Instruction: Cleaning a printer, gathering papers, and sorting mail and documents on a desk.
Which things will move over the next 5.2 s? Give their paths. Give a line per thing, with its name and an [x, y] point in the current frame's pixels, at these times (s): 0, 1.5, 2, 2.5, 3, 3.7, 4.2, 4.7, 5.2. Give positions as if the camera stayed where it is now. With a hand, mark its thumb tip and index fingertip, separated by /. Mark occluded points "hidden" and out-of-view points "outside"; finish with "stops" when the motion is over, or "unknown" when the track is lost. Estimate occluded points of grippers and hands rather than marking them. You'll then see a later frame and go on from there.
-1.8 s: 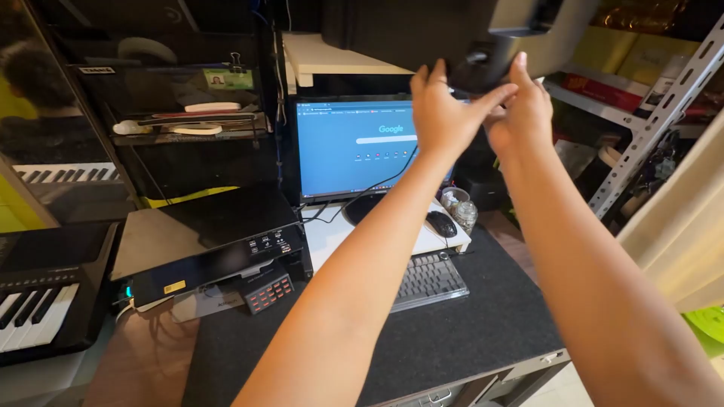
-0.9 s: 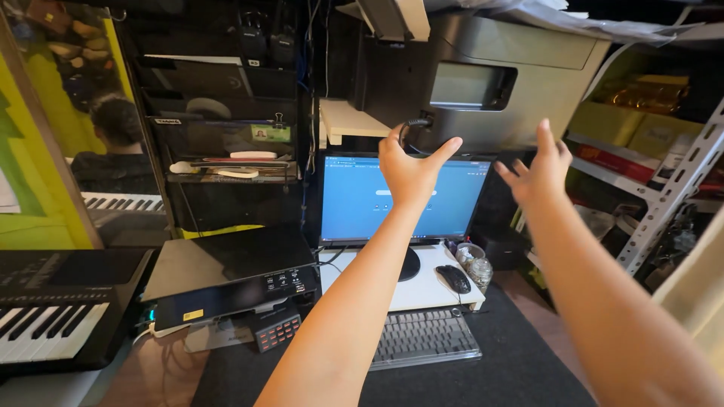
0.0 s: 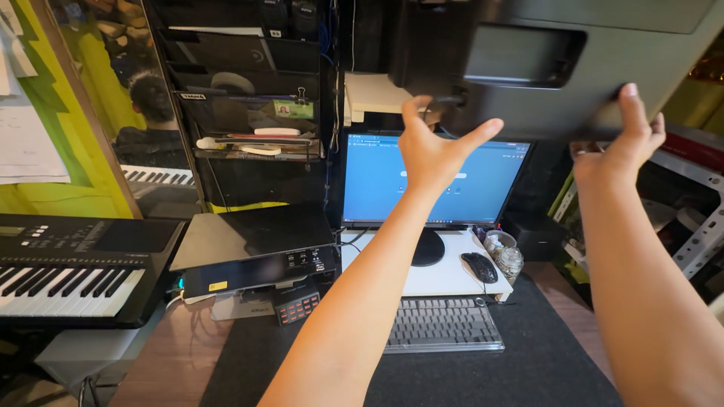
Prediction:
black Epson printer: [543, 66] [581, 64] [569, 72] [568, 70] [573, 72] [576, 73] [585, 72] [603, 66] [580, 73]
left hand: [491, 122]/[431, 101] outside outside outside outside outside outside outside outside
right hand: [627, 93]/[656, 107] [636, 101]/[697, 127] [620, 109]/[685, 134] [565, 97]/[644, 148] [528, 99]/[607, 135] [533, 100]/[603, 138] [533, 98]/[605, 141] [538, 97]/[588, 123] [517, 103]/[594, 146]

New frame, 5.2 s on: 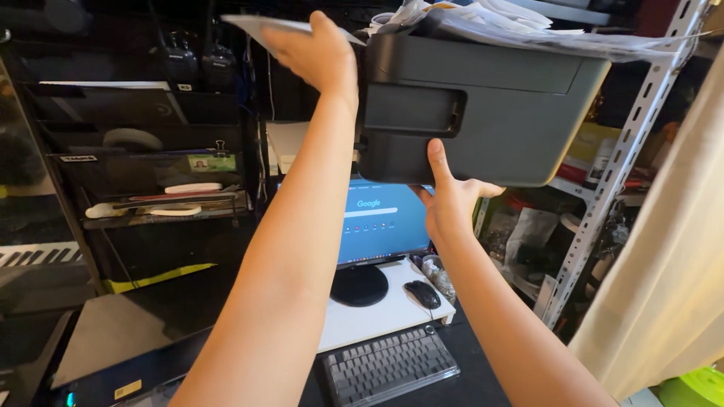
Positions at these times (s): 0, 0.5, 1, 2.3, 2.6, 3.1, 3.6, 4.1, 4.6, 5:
black Epson printer: [477, 113] [480, 111] [483, 106] [428, 104] [430, 108] [409, 121] [382, 156] stops
white sheet of paper: [283, 28] [303, 88] [249, 75] [260, 102] [306, 106] [464, 214] [558, 385] [533, 355] [519, 345] [538, 355]
left hand: [308, 11]/[264, 21] [306, 62]/[318, 64] [258, 93]/[262, 74] [365, 142]/[350, 127] [392, 136]/[375, 122] [473, 289]/[455, 277] [506, 316]/[525, 318] [484, 340]/[478, 331] [476, 332]/[472, 332] [496, 339]/[486, 331]
right hand: [434, 144]/[500, 174] [433, 145]/[503, 178] [440, 140]/[505, 177] [496, 135]/[524, 118] [498, 135]/[521, 112] [538, 181]/[514, 162] [559, 343]/[556, 313] [556, 341]/[564, 341] [547, 351]/[542, 345] [541, 311]/[543, 307]

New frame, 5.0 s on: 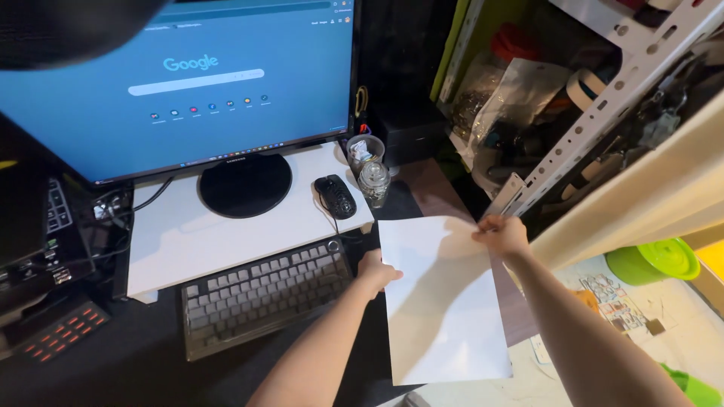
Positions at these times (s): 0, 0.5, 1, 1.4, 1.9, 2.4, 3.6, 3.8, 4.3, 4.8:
white sheet of paper: [443, 300] [464, 285] [464, 285] [464, 285] [464, 285] [464, 285] [467, 298] [472, 303] [501, 316] [432, 291]
small pink packet: outside outside outside outside [409, 158] [400, 161] [373, 168] stops
left hand: [404, 274]/[398, 261] [462, 67]/[451, 61] outside [453, 7]/[449, 14] [387, 151]/[383, 158] [370, 162]/[374, 176] [428, 269]/[416, 264] [436, 285]/[413, 274] [442, 281]/[427, 268] [353, 76]/[54, 157]
right hand: [475, 236]/[482, 230] [501, 3]/[494, 3] outside outside [416, 151]/[416, 153] [412, 151]/[417, 147] [476, 234]/[475, 227] [491, 261]/[509, 250] [467, 240]/[479, 215] [426, 6]/outside

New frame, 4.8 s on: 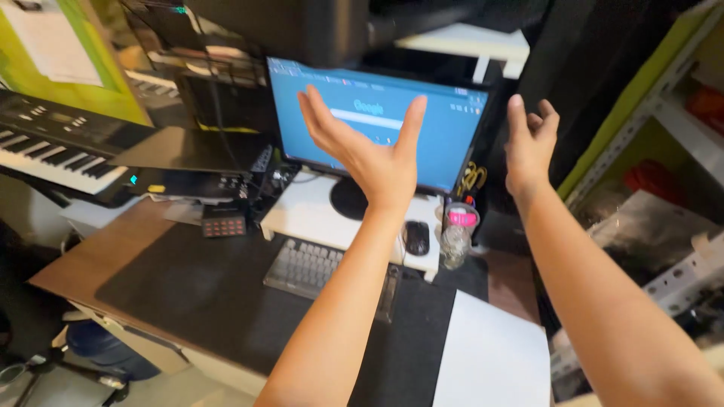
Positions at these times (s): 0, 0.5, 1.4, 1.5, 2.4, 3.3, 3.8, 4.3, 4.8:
black Epson printer: [362, 25] outside outside outside [319, 7] outside [397, 1] [304, 5] [291, 2]
black power cord: [219, 112] [219, 112] [219, 112] [219, 112] hidden [212, 17] [238, 77] hidden hidden
left hand: [421, 102]/[313, 89] [372, 30]/[245, 39] [311, 30]/[210, 33] [286, 26]/[199, 27] [181, 18]/[181, 6] [146, 22]/[152, 14] [181, 35]/[181, 25] outside [173, 11]/[187, 5]
right hand: [516, 102]/[542, 101] [511, 32]/[534, 41] [477, 41]/[522, 29] [471, 44]/[534, 32] [436, 58]/[522, 42] [451, 56]/[525, 61] [452, 39]/[546, 59] [430, 34]/[520, 50] [393, 19]/[476, 33]

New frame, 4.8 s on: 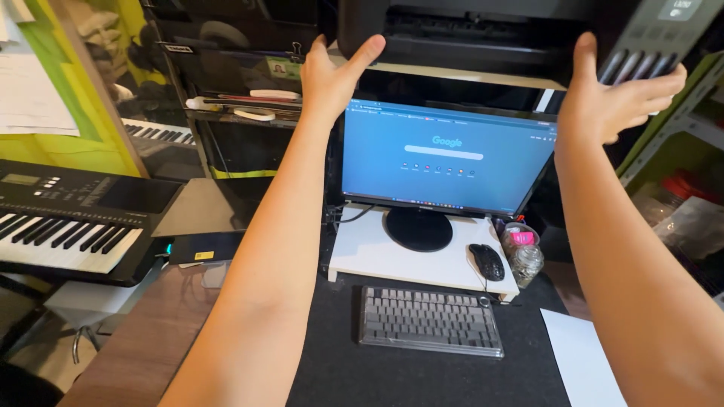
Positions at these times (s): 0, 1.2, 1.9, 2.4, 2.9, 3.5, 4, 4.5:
black Epson printer: [503, 36] [522, 24] outside outside outside outside hidden hidden
left hand: [380, 47]/[342, 37] outside outside outside [432, 38]/outside [415, 126]/[409, 124] [463, 343]/[449, 329] [371, 338]/[341, 326]
right hand: [585, 50]/[685, 63] [607, 59]/[701, 12] unknown

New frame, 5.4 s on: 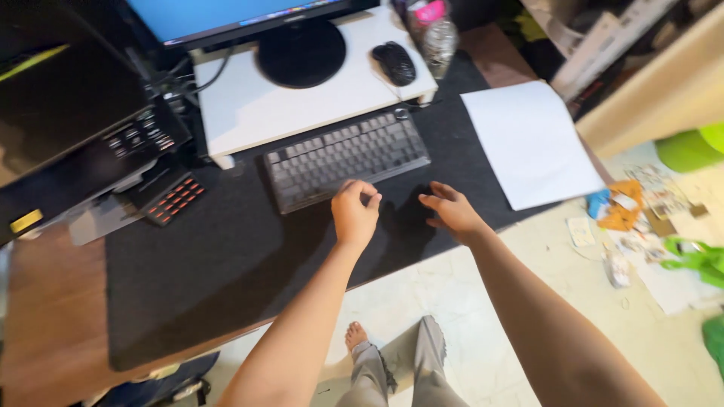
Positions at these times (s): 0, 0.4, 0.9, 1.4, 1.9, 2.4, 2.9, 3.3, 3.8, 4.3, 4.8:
yellow cleaning cloth: hidden hidden hidden outside outside outside outside [562, 101] outside outside outside
left hand: [378, 193]/[371, 195] [539, 231]/[524, 234] [717, 385]/[704, 372] outside outside outside outside [524, 64]/[528, 64] outside outside outside
right hand: [423, 195]/[435, 182] [581, 247]/[617, 239] outside outside outside outside outside [528, 105]/[574, 30] outside outside outside

